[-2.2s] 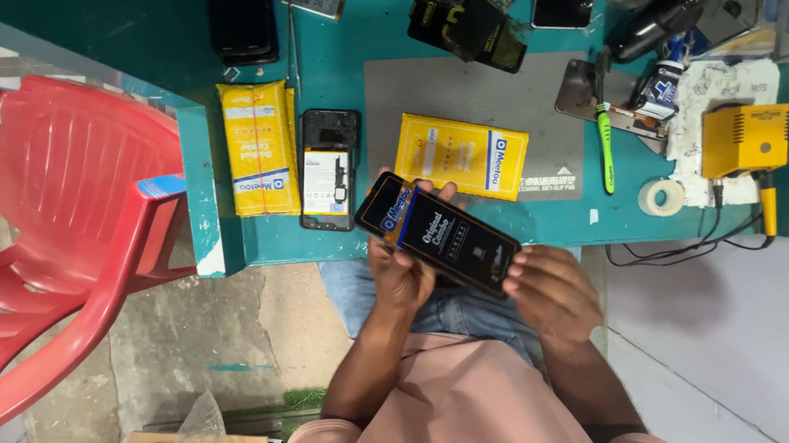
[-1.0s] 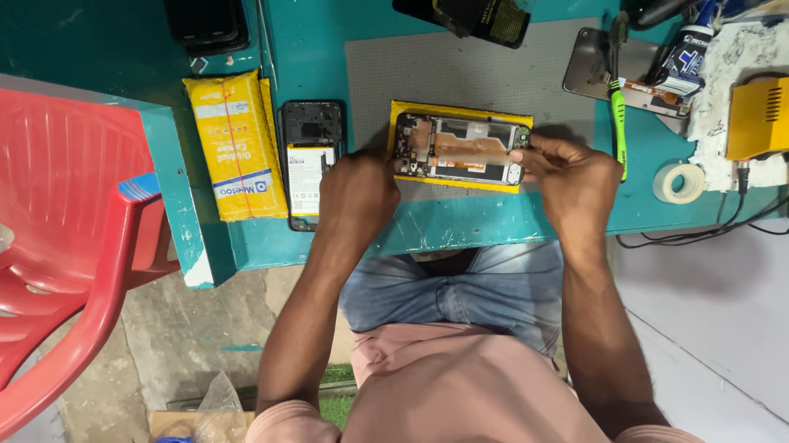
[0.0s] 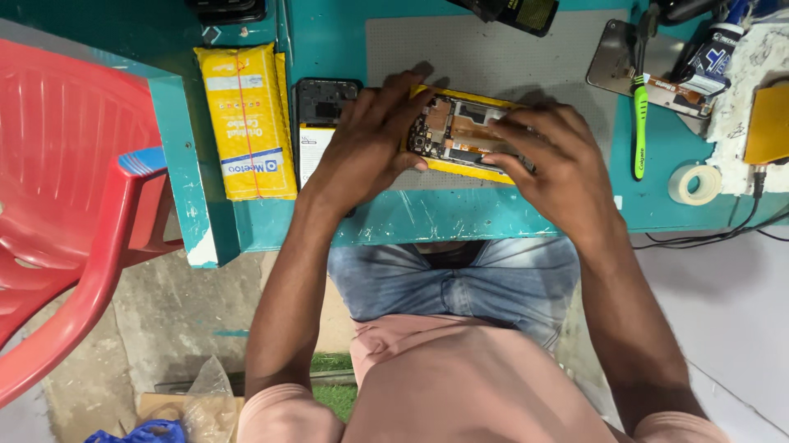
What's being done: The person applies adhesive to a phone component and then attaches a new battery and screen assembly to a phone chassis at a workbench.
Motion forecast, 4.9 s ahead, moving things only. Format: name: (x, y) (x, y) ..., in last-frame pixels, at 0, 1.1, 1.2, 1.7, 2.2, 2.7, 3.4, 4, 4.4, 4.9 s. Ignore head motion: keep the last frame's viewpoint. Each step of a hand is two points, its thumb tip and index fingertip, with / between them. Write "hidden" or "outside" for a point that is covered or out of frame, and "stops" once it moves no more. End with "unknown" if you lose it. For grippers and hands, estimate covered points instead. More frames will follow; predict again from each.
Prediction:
phone screen assembly with exposed circuitry: (471, 137) (450, 137) (447, 135) stops
left hand: (422, 170)/(428, 85) (413, 167)/(426, 104) (413, 167)/(424, 104) (412, 167)/(424, 108) stops
right hand: (490, 160)/(501, 122) (466, 154)/(455, 144) (454, 161)/(444, 149) (449, 161)/(435, 152) (449, 162)/(436, 154) (449, 164)/(436, 157) (449, 162)/(437, 155) (452, 166)/(435, 155) (453, 167)/(440, 156) (445, 179)/(436, 153)

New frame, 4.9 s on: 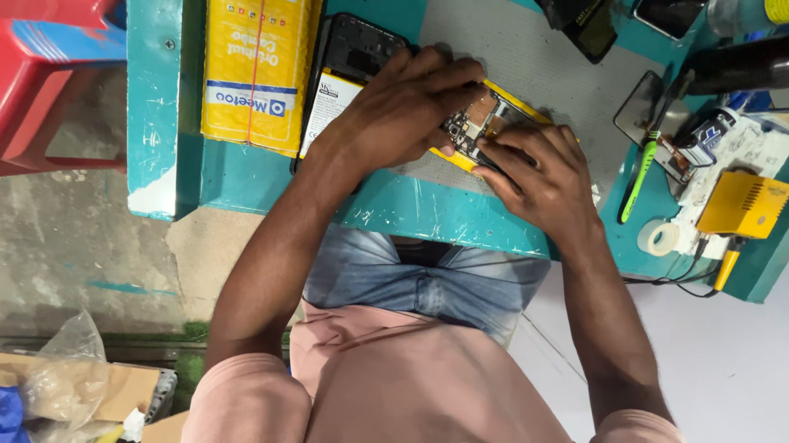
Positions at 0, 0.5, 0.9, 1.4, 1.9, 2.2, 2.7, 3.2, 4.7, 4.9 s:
phone screen assembly with exposed circuitry: (492, 129) (485, 129) (483, 129) (484, 127) (483, 127) (483, 125) (480, 126) (473, 125) stops
yellow padded Meetoo package: (497, 137) (492, 137) (491, 138) (491, 137) (491, 136) (491, 135) (489, 137) (482, 136) (478, 140) (478, 140)
left hand: (442, 147)/(477, 94) (441, 149)/(474, 99) (443, 148)/(473, 98) (445, 149)/(474, 99) (445, 150)/(473, 99) (446, 148)/(472, 100) (443, 148)/(472, 103) (450, 128)/(472, 106) (448, 125)/(460, 115) (446, 121)/(460, 110)
right hand: (476, 175)/(482, 147) (485, 160)/(480, 145) (486, 152)/(486, 139) (488, 150)/(480, 138) (488, 152)/(477, 139) (485, 152)/(475, 139) (487, 152)/(474, 142) (481, 151)/(474, 145) (485, 152)/(467, 138) (486, 151)/(468, 141)

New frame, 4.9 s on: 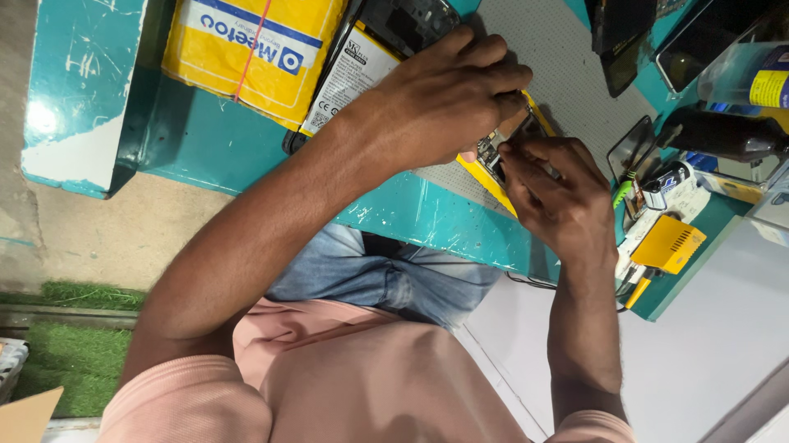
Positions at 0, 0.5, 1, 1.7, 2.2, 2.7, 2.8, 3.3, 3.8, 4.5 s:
phone screen assembly with exposed circuitry: (507, 137) (506, 138) (510, 140) (510, 137) (511, 138) (511, 140) (510, 138) (517, 139) stops
left hand: (486, 123)/(502, 114) (488, 127)/(495, 120) (488, 125)/(497, 118) (475, 120)/(508, 115) (475, 134)/(520, 108) (473, 141)/(519, 108) (469, 144)/(517, 109) (470, 144)/(523, 107) (468, 149)/(520, 107) (464, 144)/(508, 117)
right hand: (513, 164)/(503, 151) (507, 164)/(504, 158) (515, 165)/(507, 153) (513, 166)/(507, 154) (510, 166)/(512, 150) (508, 166)/(510, 154) (509, 168)/(511, 154) (515, 173)/(514, 155) (521, 169)/(522, 156) (512, 170)/(510, 156)

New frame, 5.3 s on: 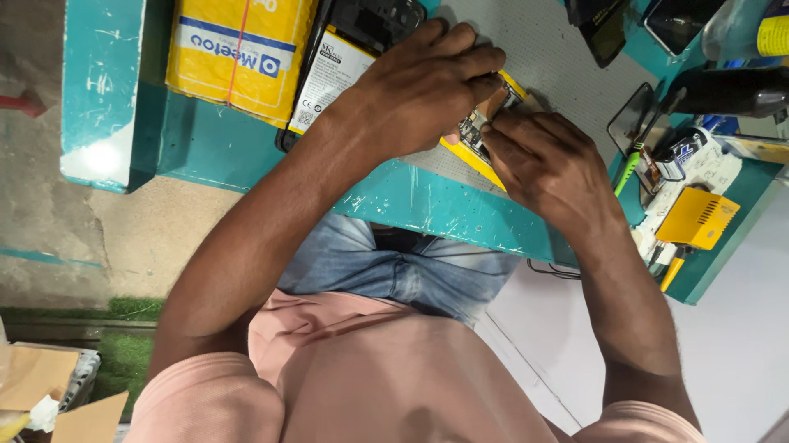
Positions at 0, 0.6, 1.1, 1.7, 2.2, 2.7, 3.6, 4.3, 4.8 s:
phone screen assembly with exposed circuitry: (489, 117) (487, 116) (484, 108) (485, 107) (494, 95) (497, 91) (511, 95) (507, 90) (501, 90)
yellow padded Meetoo package: (501, 133) (503, 136) (506, 123) (516, 125) (526, 119) (529, 113) stops
left hand: (480, 108)/(499, 93) (446, 115)/(488, 94) (444, 113)/(496, 75) (440, 118)/(496, 68) (445, 114)/(506, 57) (441, 126)/(506, 52) (444, 125)/(504, 48) (447, 124)/(508, 45) (450, 125)/(515, 47)
right hand: (493, 148)/(487, 132) (493, 146)/(494, 131) (494, 150)/(491, 128) (480, 149)/(483, 129) (487, 146)/(492, 118) (486, 144)/(492, 117) (486, 130)/(495, 108) (485, 142)/(492, 123) (498, 127)/(506, 111)

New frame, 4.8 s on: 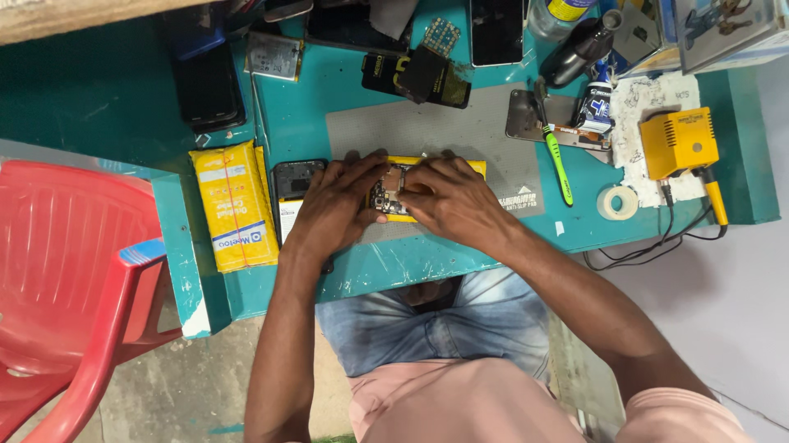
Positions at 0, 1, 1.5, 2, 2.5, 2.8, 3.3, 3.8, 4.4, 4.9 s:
phone screen assembly with exposed circuitry: (398, 188) (462, 215) (462, 215) (435, 191) (435, 196) (468, 177) (475, 172) (434, 207) (426, 204) (420, 205)
yellow padded Meetoo package: (428, 188) (421, 208) (421, 208) (435, 191) (435, 196) (465, 176) (471, 172) (431, 206) (423, 202) (417, 204)
white padded package with QR code: hidden hidden hidden (281, 166) (319, 233) (362, 228) (427, 208) (410, 238) stops
left hand: (383, 224)/(387, 165) (498, 17)/(491, 1) (471, 0)/outside (309, 219)/(299, 203) (333, 271)/(322, 247) (395, 262)/(386, 244) (455, 248)/(449, 224) (405, 257)/(368, 180) (374, 244)/(374, 166) (373, 251)/(375, 169)
right hand: (412, 208)/(406, 198) (486, 243)/(495, 222) (486, 236)/(497, 211) (444, 238)/(458, 146) (457, 232)/(456, 149) (486, 213)/(504, 129) (493, 211)/(516, 123) (459, 236)/(445, 161) (459, 247)/(452, 159) (454, 248)/(437, 169)

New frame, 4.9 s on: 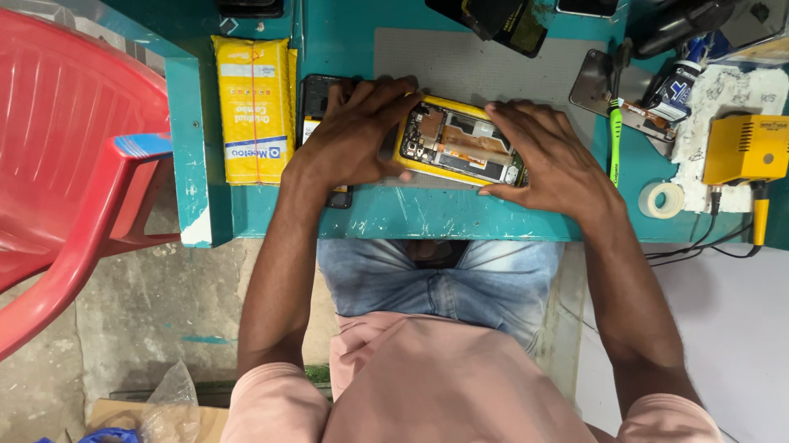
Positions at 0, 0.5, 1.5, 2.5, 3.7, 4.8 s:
phone screen assembly with exposed circuitry: (462, 145) (443, 142) (436, 141) (438, 141) (462, 145) (458, 143)
left hand: (398, 187)/(420, 94) (408, 175)/(428, 107) (411, 170)/(425, 109) (410, 173)/(427, 108) stops
right hand: (485, 199)/(491, 108) (448, 167)/(446, 151) (453, 166)/(443, 157) (453, 154)/(443, 144) (479, 199)/(481, 175) (458, 208)/(460, 146)

